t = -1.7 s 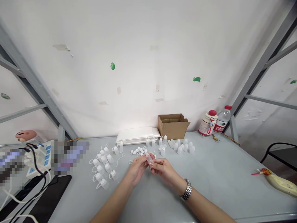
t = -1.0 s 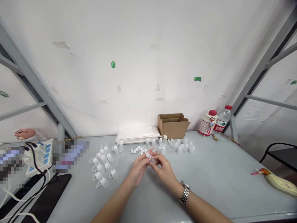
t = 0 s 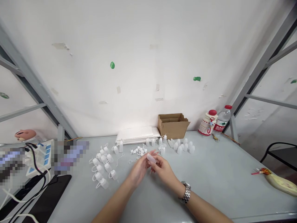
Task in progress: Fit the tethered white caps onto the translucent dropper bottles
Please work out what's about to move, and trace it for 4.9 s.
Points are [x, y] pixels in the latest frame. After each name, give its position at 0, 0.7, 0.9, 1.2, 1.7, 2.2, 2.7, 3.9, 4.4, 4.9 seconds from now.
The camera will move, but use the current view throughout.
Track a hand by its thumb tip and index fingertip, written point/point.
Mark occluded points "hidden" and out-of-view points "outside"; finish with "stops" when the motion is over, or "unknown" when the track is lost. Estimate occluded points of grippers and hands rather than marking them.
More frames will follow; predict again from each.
white tethered cap: [148, 156] [148, 155] [148, 155] [149, 155] [148, 157] [155, 149] [149, 155] stops
left hand: [148, 154]/[155, 150] [148, 157]/[156, 152] [148, 157]/[156, 151] [148, 156]/[156, 150] [148, 158]/[156, 155] [139, 149]/[150, 145] [149, 156]/[153, 150] [146, 152]/[151, 150] [146, 152]/[151, 153] [149, 154]/[152, 155]

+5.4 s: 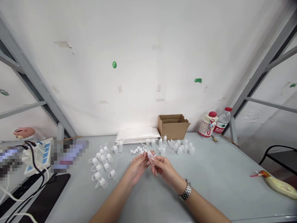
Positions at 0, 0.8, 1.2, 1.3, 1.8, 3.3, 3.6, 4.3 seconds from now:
translucent dropper bottle: [151, 158] [150, 160] [151, 158] [151, 157] [150, 160] [154, 152] [151, 159] [150, 161]
white tethered cap: [149, 153] [148, 153] [149, 152] [150, 152] [148, 155] [152, 148] [148, 154] [148, 156]
left hand: [146, 152]/[152, 153] [146, 151]/[153, 153] [146, 150]/[151, 152] [145, 149]/[152, 152] [148, 153]/[152, 154] [144, 156]/[145, 153] [144, 151]/[145, 149] [147, 153]/[147, 153]
right hand: [152, 158]/[152, 166] [152, 159]/[148, 167] [152, 158]/[149, 162] [154, 157]/[149, 163] [152, 158]/[148, 166] [155, 153]/[152, 159] [150, 160]/[150, 161] [148, 166]/[153, 167]

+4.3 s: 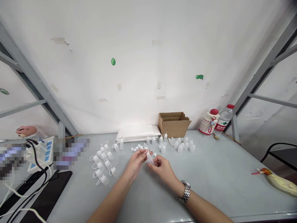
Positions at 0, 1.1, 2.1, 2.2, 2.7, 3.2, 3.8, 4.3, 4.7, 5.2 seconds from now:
translucent dropper bottle: [150, 159] [151, 155] [151, 158] [151, 158] [151, 155] [153, 153] [153, 152] [157, 149] [153, 154] [151, 156]
white tethered cap: [148, 154] [147, 151] [146, 153] [147, 153] [147, 151] [148, 150] [148, 150] [152, 146] [147, 150] [145, 153]
left hand: [148, 151]/[148, 151] [147, 151]/[147, 148] [146, 151]/[145, 150] [146, 151]/[145, 150] [147, 151]/[147, 145] [149, 154]/[148, 155] [149, 153]/[147, 156] [142, 147]/[145, 145] [138, 146]/[140, 144] [139, 148]/[141, 145]
right hand: [149, 164]/[154, 165] [154, 152]/[153, 161] [154, 155]/[152, 164] [155, 154]/[153, 164] [155, 153]/[153, 160] [154, 154]/[154, 154] [155, 154]/[156, 153] [157, 152]/[159, 150] [153, 157]/[154, 155] [152, 159]/[152, 156]

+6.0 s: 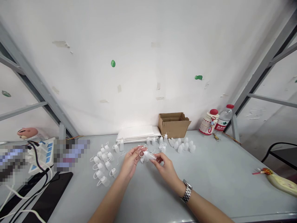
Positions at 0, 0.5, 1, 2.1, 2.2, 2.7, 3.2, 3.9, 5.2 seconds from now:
translucent dropper bottle: [151, 157] [151, 157] [152, 155] [175, 144] [174, 149] [172, 150] stops
white tethered cap: [145, 154] [146, 154] [147, 152] [171, 142] [173, 145] [172, 148] stops
translucent dropper bottle: [180, 149] [180, 149] [180, 149] hidden hidden hidden hidden [180, 149] [155, 166]
white tethered cap: [142, 160] [142, 160] [142, 160] hidden hidden hidden hidden [144, 154] [153, 157]
left hand: [141, 148]/[142, 147] [144, 149]/[144, 146] [141, 146]/[146, 147] [148, 160]/[150, 156] [149, 160]/[153, 156] [148, 160]/[152, 161] [147, 161]/[151, 159] [146, 152]/[145, 153] [153, 157]/[154, 156]
right hand: [152, 159]/[153, 158] [152, 160]/[153, 160] [152, 158]/[153, 159] [173, 145]/[174, 144] [172, 149]/[172, 148] [171, 152]/[171, 150] [178, 155]/[175, 149] [180, 148]/[180, 147] [151, 170]/[153, 174]

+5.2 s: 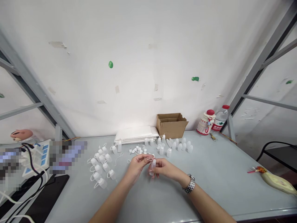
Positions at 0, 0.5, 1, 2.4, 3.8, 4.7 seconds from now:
translucent dropper bottle: [153, 167] [153, 163] [152, 159] stops
left hand: [151, 157]/[152, 157] [149, 156]/[152, 156] [147, 154]/[147, 152] [147, 154]/[147, 149] [146, 156]/[150, 152] [146, 156]/[150, 152]
right hand: [149, 171]/[151, 174] [148, 170]/[153, 175] [150, 162]/[154, 167] [149, 160]/[147, 162] [150, 161]/[148, 163] [151, 159]/[149, 167]

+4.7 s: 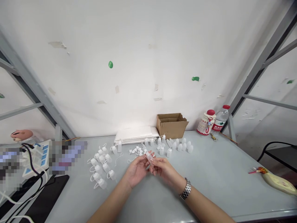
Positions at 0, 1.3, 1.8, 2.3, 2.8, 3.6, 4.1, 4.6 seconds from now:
right hand: [151, 160]/[149, 167] [151, 159]/[149, 165] [154, 160]/[152, 168] [155, 158]/[155, 170] [155, 157]/[153, 168] [148, 161]/[149, 167] [149, 165]/[145, 162] [148, 162]/[145, 157]

